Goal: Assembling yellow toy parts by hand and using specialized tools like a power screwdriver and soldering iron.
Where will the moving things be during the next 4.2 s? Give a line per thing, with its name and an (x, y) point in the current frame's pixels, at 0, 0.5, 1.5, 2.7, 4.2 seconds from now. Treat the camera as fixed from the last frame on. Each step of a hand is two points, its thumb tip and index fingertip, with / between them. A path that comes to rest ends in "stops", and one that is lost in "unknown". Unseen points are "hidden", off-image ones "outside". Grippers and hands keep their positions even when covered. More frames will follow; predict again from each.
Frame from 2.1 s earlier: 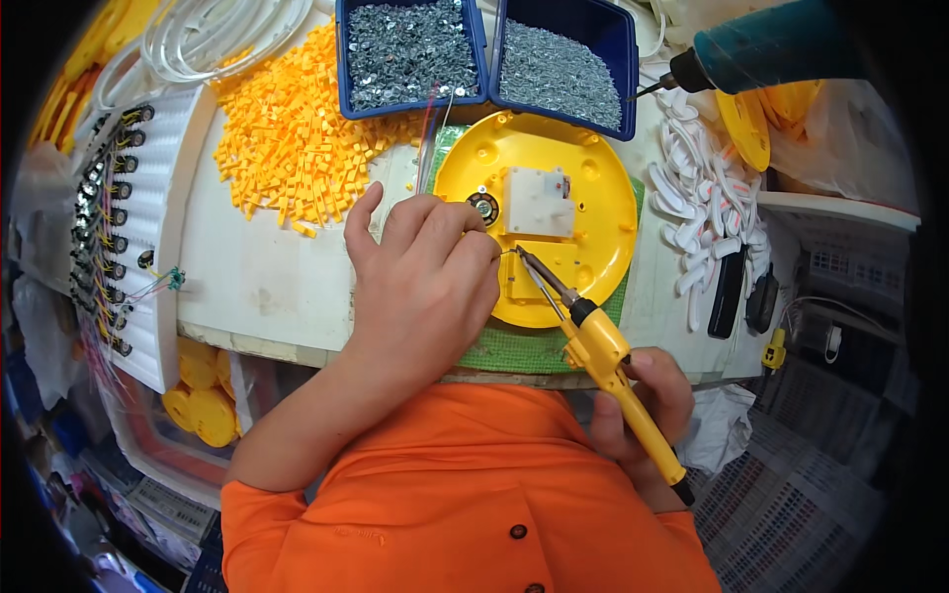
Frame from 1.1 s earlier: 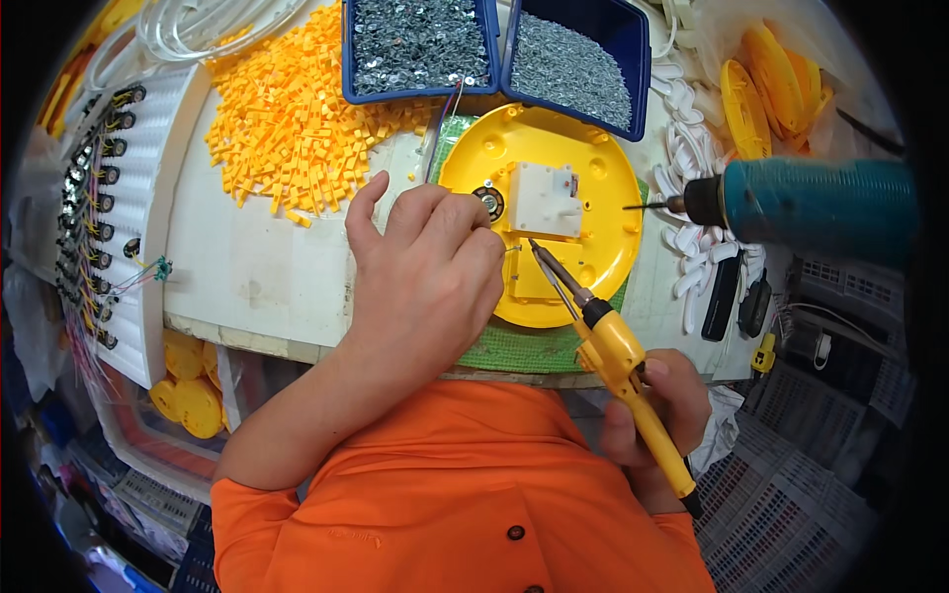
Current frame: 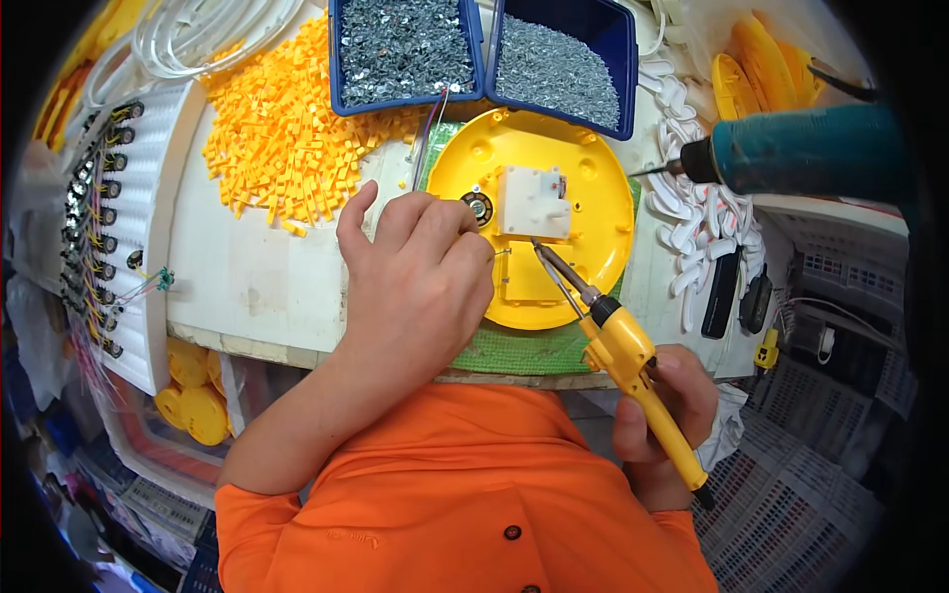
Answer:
yellow soldering iron: (623, 350) (626, 351) (630, 354) (621, 383) (656, 366)
right hand: (616, 410)/(665, 362) (618, 406)/(667, 360) (619, 408)/(669, 364) (614, 420)/(651, 395) (636, 416)/(682, 378)

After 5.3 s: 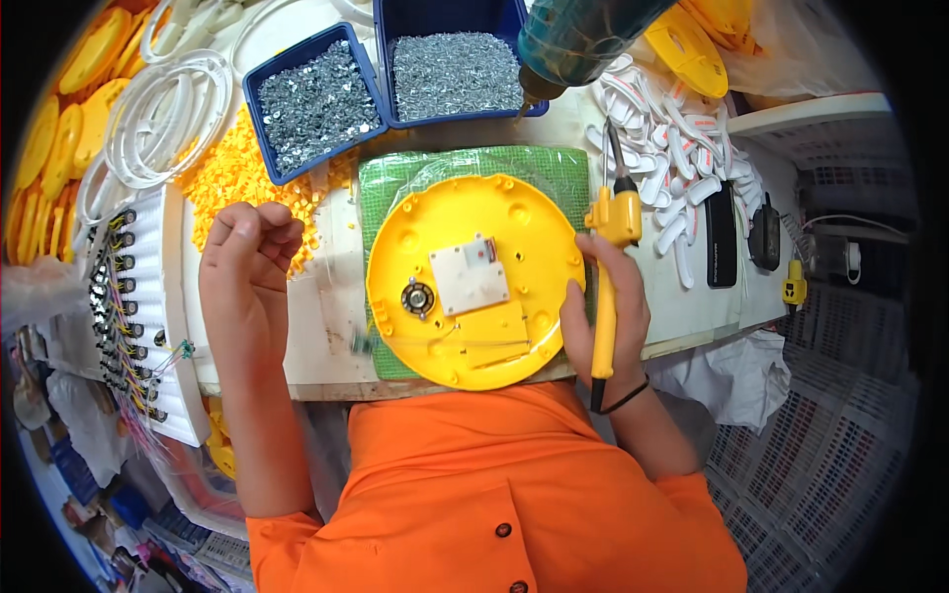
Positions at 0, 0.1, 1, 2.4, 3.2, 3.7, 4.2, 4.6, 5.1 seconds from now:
yellow soldering iron: (614, 234) (611, 246) (671, 256) (609, 308) (619, 305) (618, 306) stops
small green circuit board with wires: (360, 344) (364, 361) (367, 365) hidden hidden hidden hidden hidden hidden
left hand: (241, 220)/(254, 218) (242, 222)/(259, 217) (302, 253)/(284, 237) (455, 271)/(446, 262) (457, 270)/(447, 264) (461, 273)/(452, 266) (460, 271)/(449, 267) (460, 267)/(453, 256) (443, 283)/(449, 271)
right hand: (580, 284)/(596, 238) (576, 302)/(593, 256) (680, 300)/(706, 251) (638, 326)/(637, 303) (652, 327)/(649, 301) stops

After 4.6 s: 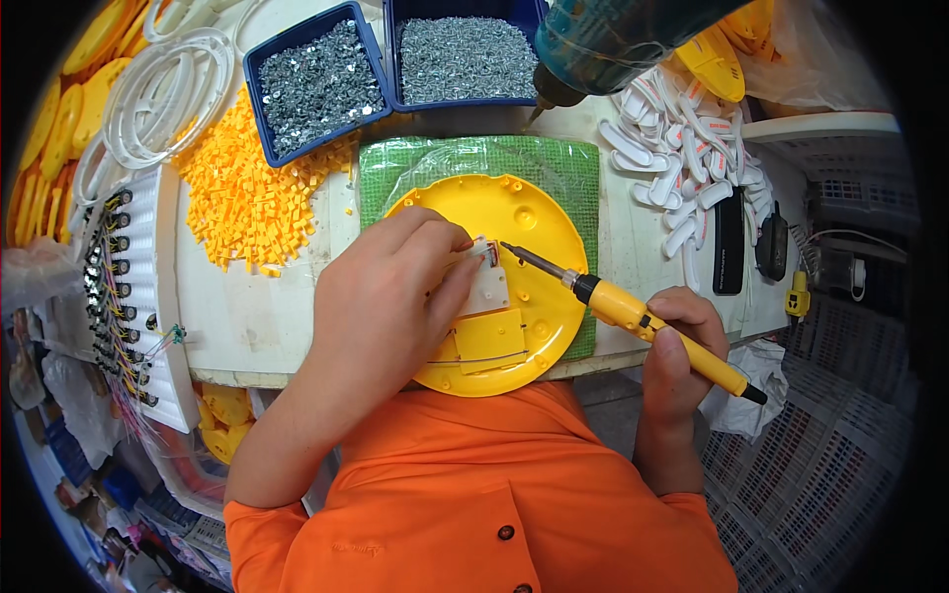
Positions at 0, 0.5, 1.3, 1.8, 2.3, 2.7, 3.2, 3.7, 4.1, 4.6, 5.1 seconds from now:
yellow soldering iron: (624, 311) (622, 316) (626, 312) (625, 311) (643, 307) (648, 299) (827, 340) (814, 304) stops
yellow round toy base with motor and speaker: (482, 286) (482, 286) (482, 286) (482, 286) (482, 286) (482, 286) (482, 286) (482, 286) (482, 286) (482, 286) (474, 265)
left hand: (461, 260)/(454, 247) (442, 275)/(449, 262) (461, 278)/(459, 271) stops
right hand: (657, 334)/(655, 310) (658, 332)/(652, 313) (666, 330)/(659, 308) (666, 331)/(659, 307) (683, 332)/(674, 304) (687, 322)/(680, 295) (831, 367)/(829, 350) (823, 316)/(817, 312) (738, 290)/(734, 280) (394, 369)/(375, 348) (390, 365)/(362, 333)

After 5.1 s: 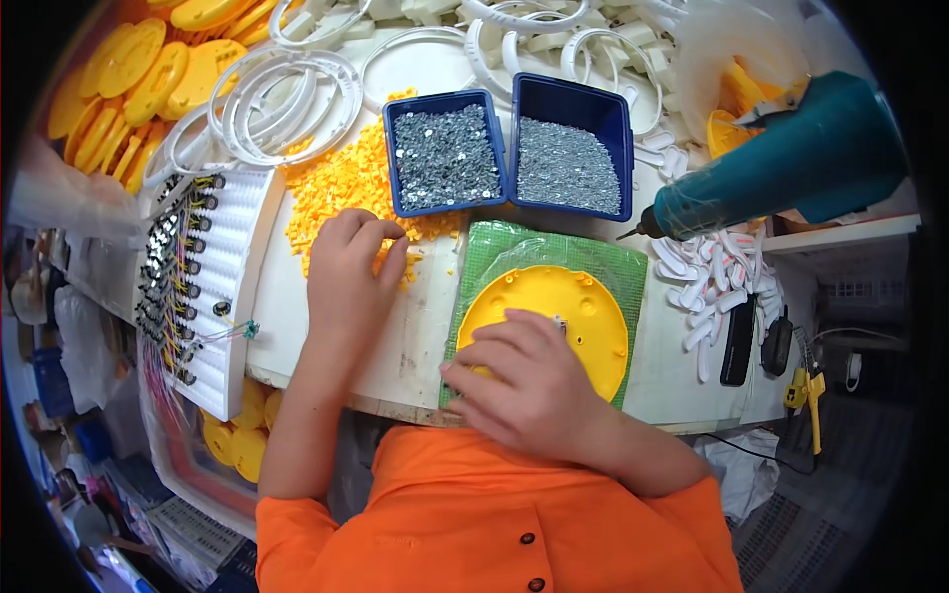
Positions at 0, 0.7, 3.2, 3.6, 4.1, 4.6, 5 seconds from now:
yellow round toy base with motor and speaker: (544, 334) (539, 350) (547, 350) (542, 348) (567, 346) stops
small green circuit board with wires: hidden (468, 356) (482, 342) (483, 344) hidden hidden hidden
left hand: (397, 245)/(394, 235) (455, 344)/(463, 349) (468, 335)/(479, 326) (476, 341)/(482, 311) (464, 353)/(501, 346) (467, 340)/(501, 326) (471, 340)/(507, 322)
right hand: (463, 401)/(451, 369) (494, 368)/(488, 346) (498, 353)/(493, 325) (545, 338)/(540, 301) (554, 354)/(563, 305) (663, 244)/(664, 231) (591, 264)/(590, 254)

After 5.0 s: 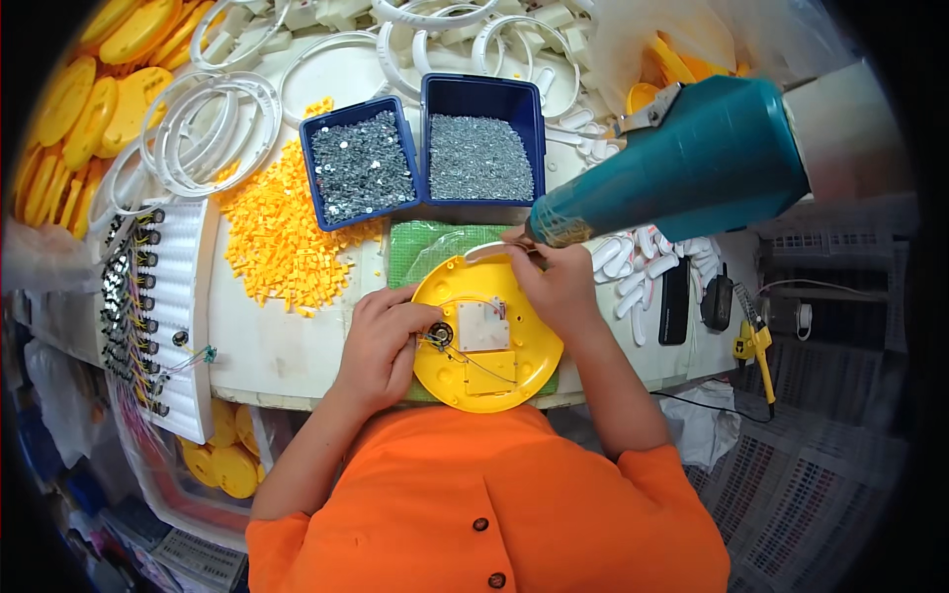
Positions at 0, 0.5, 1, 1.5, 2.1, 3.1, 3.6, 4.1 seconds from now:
yellow round toy base with motor and speaker: (486, 334) (489, 330) (499, 337) (616, 449) stops
yellow round cover with center hole: (642, 101) (662, 123) (677, 140) (757, 257) (497, 348) (567, 307) (461, 354) (428, 327)
white plastic ring: hidden hidden hidden (593, 69) (593, 69) (565, 290) (526, 348) (439, 347)
left hand: (404, 335)/(435, 314) (403, 335)/(433, 316) (395, 333)/(421, 317) (494, 384)/(532, 349) (401, 375)/(396, 294) (483, 300)/(470, 229) (337, 353)/(370, 273) (258, 334)/(324, 266)
right hand: (511, 248)/(509, 239) (507, 265)/(504, 252) (636, 155)/(646, 150) (754, 297)/(751, 310) (536, 126)/(539, 116) (637, 351)/(609, 335) (596, 282)/(611, 269) (561, 294)/(560, 248)

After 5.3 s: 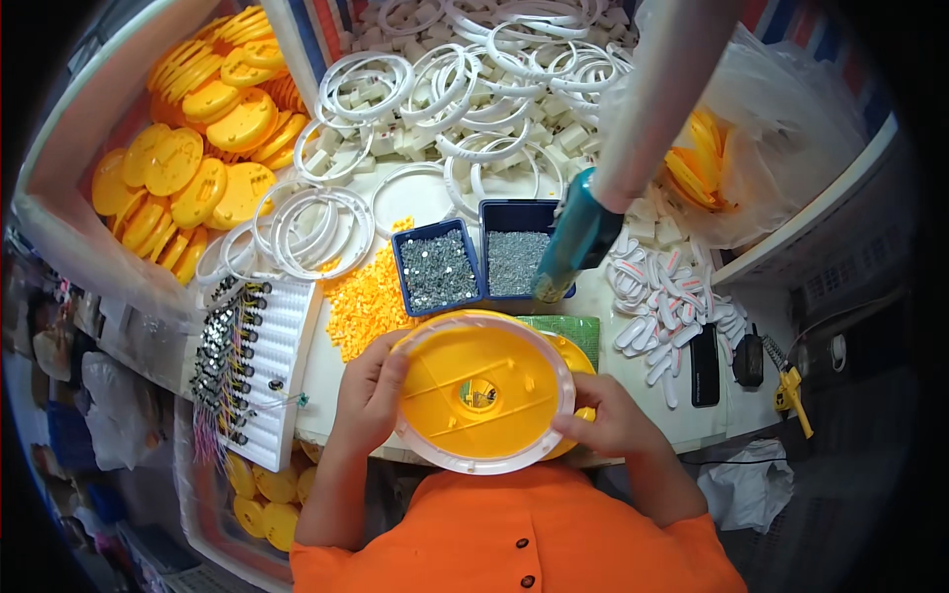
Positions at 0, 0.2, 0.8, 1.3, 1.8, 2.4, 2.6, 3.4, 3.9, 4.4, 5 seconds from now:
yellow round toy base with motor and speaker: (578, 374) (578, 374) (578, 374) (540, 400) (532, 402) (542, 361) (533, 376) stops
yellow round cover with center hole: (477, 391) (496, 410) (591, 391) (540, 394) (540, 394) (551, 406) (530, 435) hidden hidden hidden hidden
white plastic ring: (482, 394) (499, 411) (590, 397) hidden hidden hidden hidden hidden hidden hidden hidden
white curved label piece: (531, 330) (531, 330) hidden hidden hidden (580, 343) (548, 424) hidden hidden hidden hidden
left hand: (402, 353)/(418, 334) (439, 366)/(454, 354) (452, 362)/(458, 336) (478, 395)/(478, 369) (474, 397)/(480, 370) (507, 412)/(501, 355) (471, 407)/(506, 363) (499, 383)/(506, 361) (503, 278)/(500, 268) (502, 293)/(499, 285) (494, 409)/(497, 398)
right hand: (547, 419)/(534, 395) (559, 372)/(546, 368) (613, 383)/(575, 357) (551, 408)/(551, 376) (546, 413)/(545, 386) (615, 366)/(594, 341) (586, 415)/(579, 363) (539, 270)/(541, 266) (574, 308)/(578, 302) (561, 376)/(560, 367) (561, 286)/(561, 270)

